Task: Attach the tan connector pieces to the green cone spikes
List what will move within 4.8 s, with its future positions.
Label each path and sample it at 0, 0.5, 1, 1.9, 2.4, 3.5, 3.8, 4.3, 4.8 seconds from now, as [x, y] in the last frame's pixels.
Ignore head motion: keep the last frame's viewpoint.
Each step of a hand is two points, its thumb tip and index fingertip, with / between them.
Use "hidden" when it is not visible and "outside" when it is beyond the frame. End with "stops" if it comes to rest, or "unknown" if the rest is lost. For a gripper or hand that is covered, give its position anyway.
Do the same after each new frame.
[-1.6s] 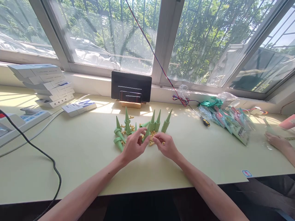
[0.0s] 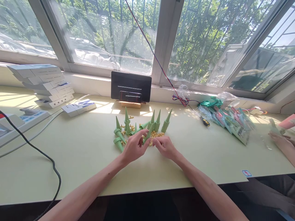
right hand: [153, 139]/[155, 149] [152, 140]/[153, 143] [154, 138]/[156, 146] [154, 139]/[156, 146] [153, 139]/[154, 140] [154, 138]/[155, 140] [154, 138]/[155, 141] [155, 137]/[159, 145] [153, 138]/[152, 142]

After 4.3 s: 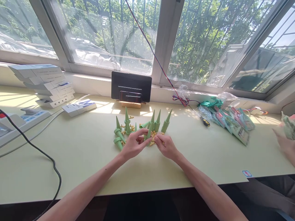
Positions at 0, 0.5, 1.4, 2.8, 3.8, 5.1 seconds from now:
green cone spike: [149, 133] [147, 133] [147, 135] [148, 134] [148, 139] [149, 142]
left hand: [152, 139]/[150, 135] [150, 136]/[149, 135] [152, 140]/[150, 140] [152, 138]/[150, 141] [151, 141]/[146, 146] [152, 142]/[153, 143]
right hand: [155, 137]/[159, 145] [153, 138]/[152, 142] [153, 141]/[160, 146] [153, 140]/[158, 146] [154, 138]/[160, 147] [155, 136]/[160, 146]

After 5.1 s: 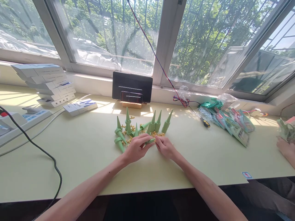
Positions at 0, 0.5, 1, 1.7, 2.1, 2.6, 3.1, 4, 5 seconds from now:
green cone spike: [150, 142] [149, 138] [149, 140] [150, 143] [149, 143] [149, 143] [151, 145] [152, 148] [149, 142]

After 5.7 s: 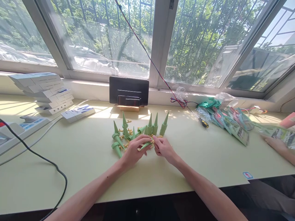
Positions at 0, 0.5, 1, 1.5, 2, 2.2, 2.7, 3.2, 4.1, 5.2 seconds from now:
green cone spike: [146, 145] [144, 144] [138, 134] [101, 100] [123, 106] [125, 112] stops
tan connector piece: [153, 141] [152, 142] [132, 122] [110, 100] [129, 107] [131, 113] [130, 114] [129, 115] hidden hidden
left hand: [151, 146]/[153, 142] [149, 146]/[153, 142] [143, 135]/[144, 132] [109, 102]/[105, 99] [129, 107]/[127, 107] [131, 112]/[128, 113] [131, 114]/[128, 115] [131, 115]/[128, 115] [142, 128]/[143, 129] [139, 134]/[142, 131]
right hand: [153, 136]/[160, 146] [153, 137]/[159, 149] [152, 142]/[157, 153] [150, 147]/[157, 155] [147, 152]/[156, 157] [147, 152]/[155, 157] [147, 151]/[155, 157] [147, 151]/[156, 156] [150, 148]/[155, 157] [156, 141]/[165, 149]

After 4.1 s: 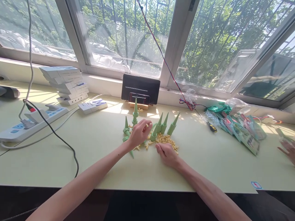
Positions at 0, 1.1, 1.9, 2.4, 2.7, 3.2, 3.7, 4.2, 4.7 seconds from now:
left hand: [151, 125]/[152, 126] [147, 131]/[150, 127] [140, 123]/[142, 122] [138, 122]/[140, 120] [151, 133]/[151, 131] [154, 137]/[151, 138] [154, 135]/[150, 139] [155, 138]/[150, 140] [156, 139]/[149, 142]
right hand: [157, 145]/[161, 154] [165, 138]/[173, 147] [165, 132]/[165, 135] [162, 133]/[162, 137] [161, 134]/[161, 136] [166, 130]/[165, 130] [183, 123]/[180, 131] [183, 122]/[184, 120] [170, 125]/[173, 120]

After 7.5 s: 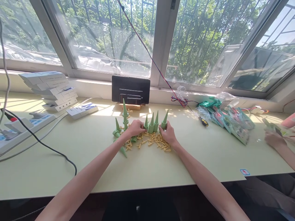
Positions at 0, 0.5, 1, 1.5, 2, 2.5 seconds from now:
green cone spike: [165, 121] [164, 121] [164, 122] [165, 120] [164, 119] [166, 115]
left hand: [146, 130]/[140, 131] [146, 129]/[140, 130] [140, 124]/[138, 130] [140, 127]/[133, 137] [137, 125]/[130, 135] [144, 130]/[136, 139]
right hand: [160, 127]/[161, 126] [159, 127]/[161, 126] [158, 128]/[162, 122] [162, 124]/[163, 120] [162, 123]/[161, 122] [164, 120]/[162, 116]

